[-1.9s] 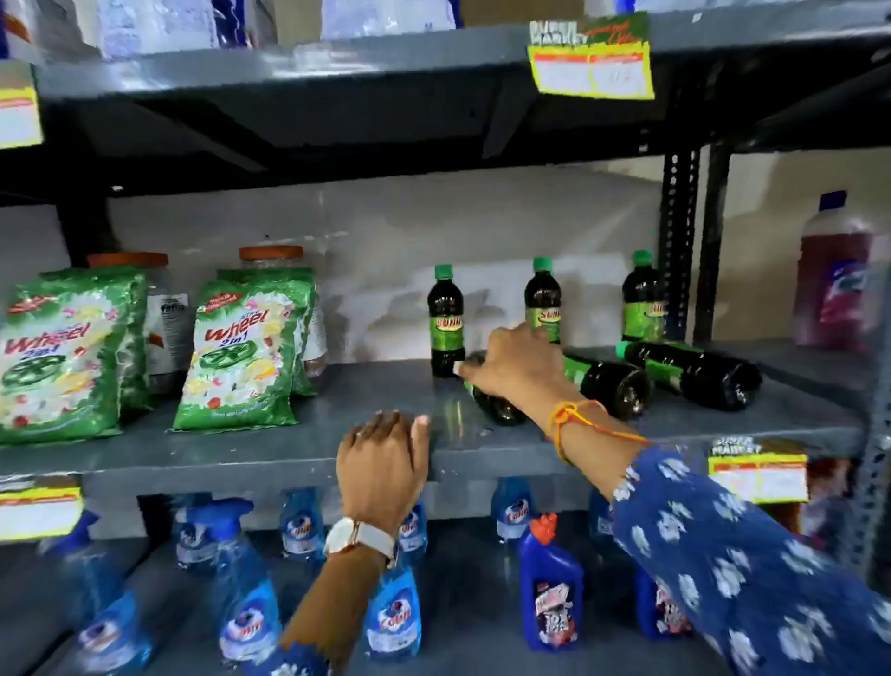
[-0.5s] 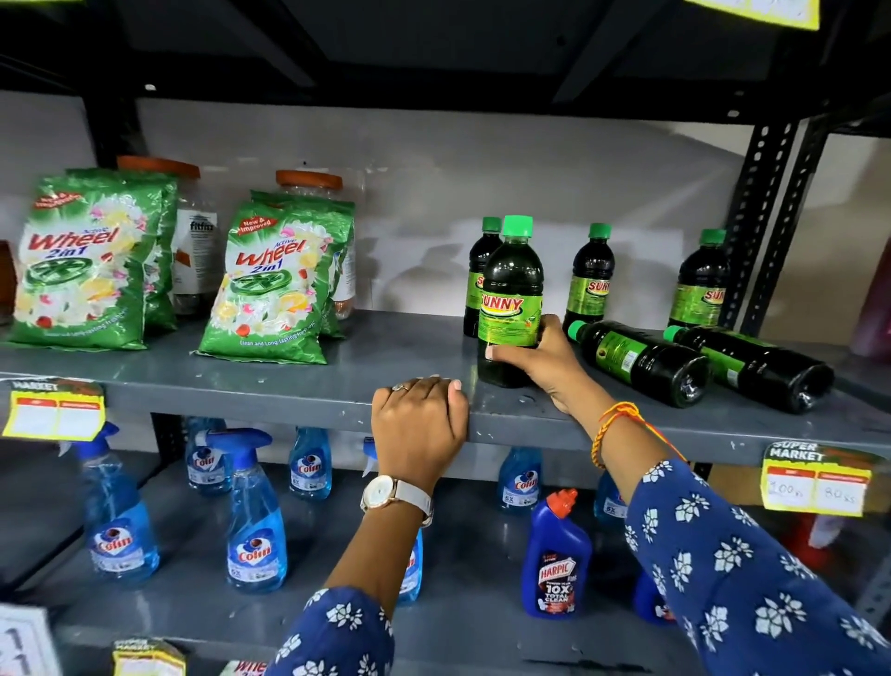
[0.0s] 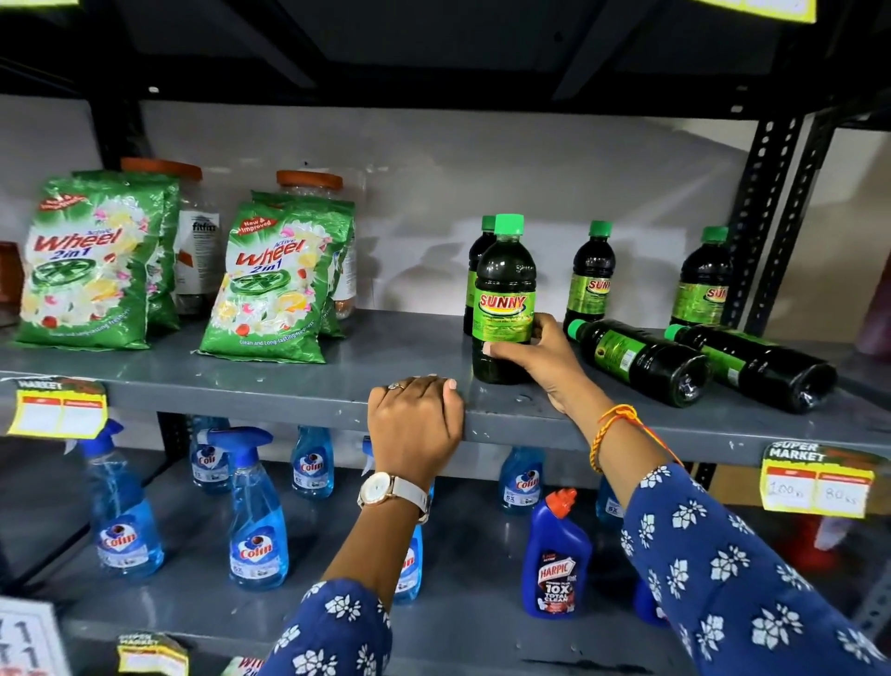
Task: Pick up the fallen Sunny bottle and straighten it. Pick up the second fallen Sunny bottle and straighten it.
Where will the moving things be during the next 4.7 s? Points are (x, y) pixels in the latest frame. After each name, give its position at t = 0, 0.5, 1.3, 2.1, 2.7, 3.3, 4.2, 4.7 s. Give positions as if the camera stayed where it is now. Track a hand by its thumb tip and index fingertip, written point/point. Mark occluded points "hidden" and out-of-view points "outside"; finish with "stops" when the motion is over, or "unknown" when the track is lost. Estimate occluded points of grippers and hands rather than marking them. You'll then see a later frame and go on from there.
dark Sunny bottle with green cap: (642, 360) (642, 360) (642, 360) (637, 306) (652, 317) (639, 313) (636, 313) (651, 326)
left hand: (443, 382)/(443, 404) (442, 384)/(442, 410) (438, 375)/(436, 371) (629, 403)/(615, 424) (627, 402)/(611, 421) (624, 404)/(611, 420) (627, 401)/(611, 415) (636, 400)/(616, 421)
right hand: (484, 350)/(508, 321) (486, 368)/(502, 334) (525, 335)/(555, 313) (652, 309)/(653, 314) (658, 339)/(677, 327) (628, 357)/(675, 330) (631, 365)/(639, 343) (651, 380)/(648, 356)

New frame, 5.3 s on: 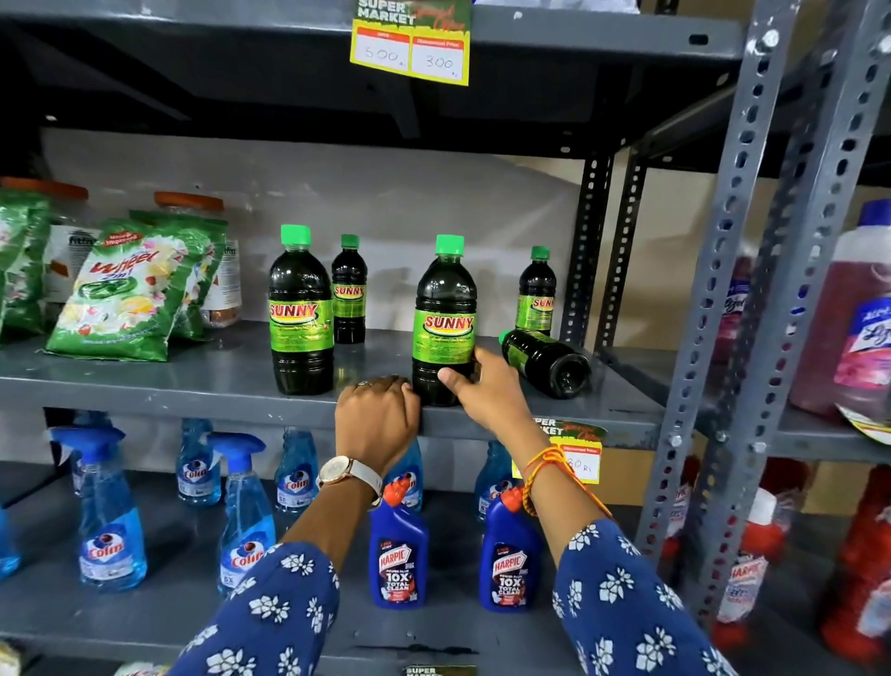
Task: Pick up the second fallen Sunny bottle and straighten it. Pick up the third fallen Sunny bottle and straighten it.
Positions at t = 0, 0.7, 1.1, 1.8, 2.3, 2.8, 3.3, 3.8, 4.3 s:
dark Sunny bottle with green cap: (544, 361) (538, 361) (546, 346) (566, 320) (561, 320) (555, 320) (555, 321) (562, 328) (569, 332)
left hand: (404, 385)/(401, 411) (479, 400)/(479, 388) (528, 394)/(517, 415) (525, 400)/(521, 409) (523, 402)/(518, 411) stops
right hand: (440, 369)/(449, 354) (533, 324)/(549, 317) (534, 351)/(560, 344) (540, 332)/(563, 329) (537, 350)/(576, 335) (544, 352)/(558, 336) (535, 363)/(567, 338) (543, 378)/(567, 347) (551, 382)/(573, 352)

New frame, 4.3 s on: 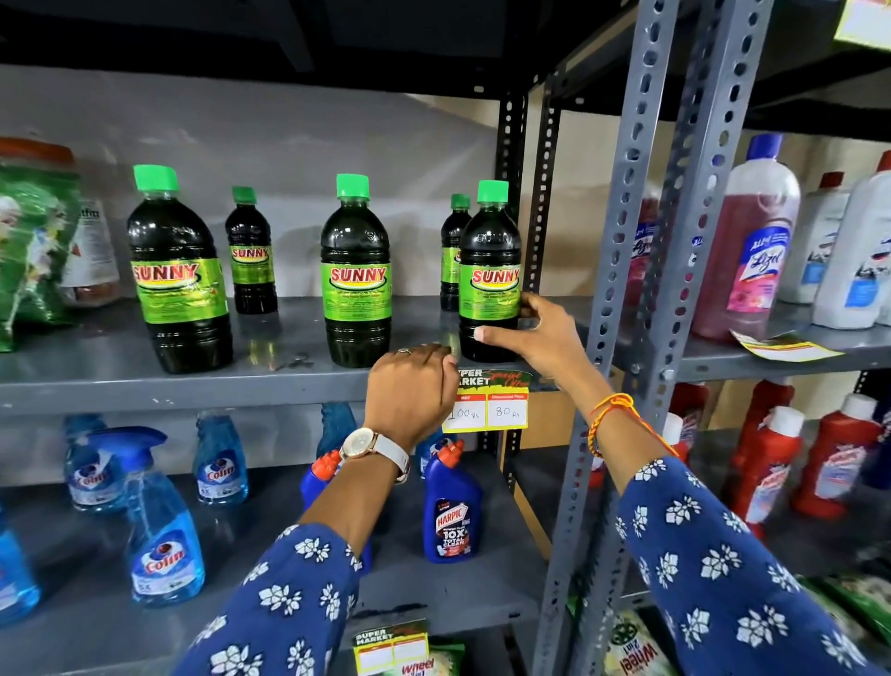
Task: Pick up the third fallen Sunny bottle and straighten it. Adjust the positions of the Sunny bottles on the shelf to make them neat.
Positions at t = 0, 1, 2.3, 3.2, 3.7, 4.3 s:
left hand: (446, 354)/(441, 368) (213, 341)/(96, 289) (217, 361)/(115, 291) (390, 342)/(320, 325) (393, 343)/(326, 327) (397, 342)/(327, 321)
right hand: (475, 331)/(496, 300) (301, 339)/(383, 295) (307, 350)/(408, 270) (458, 347)/(493, 326) stops

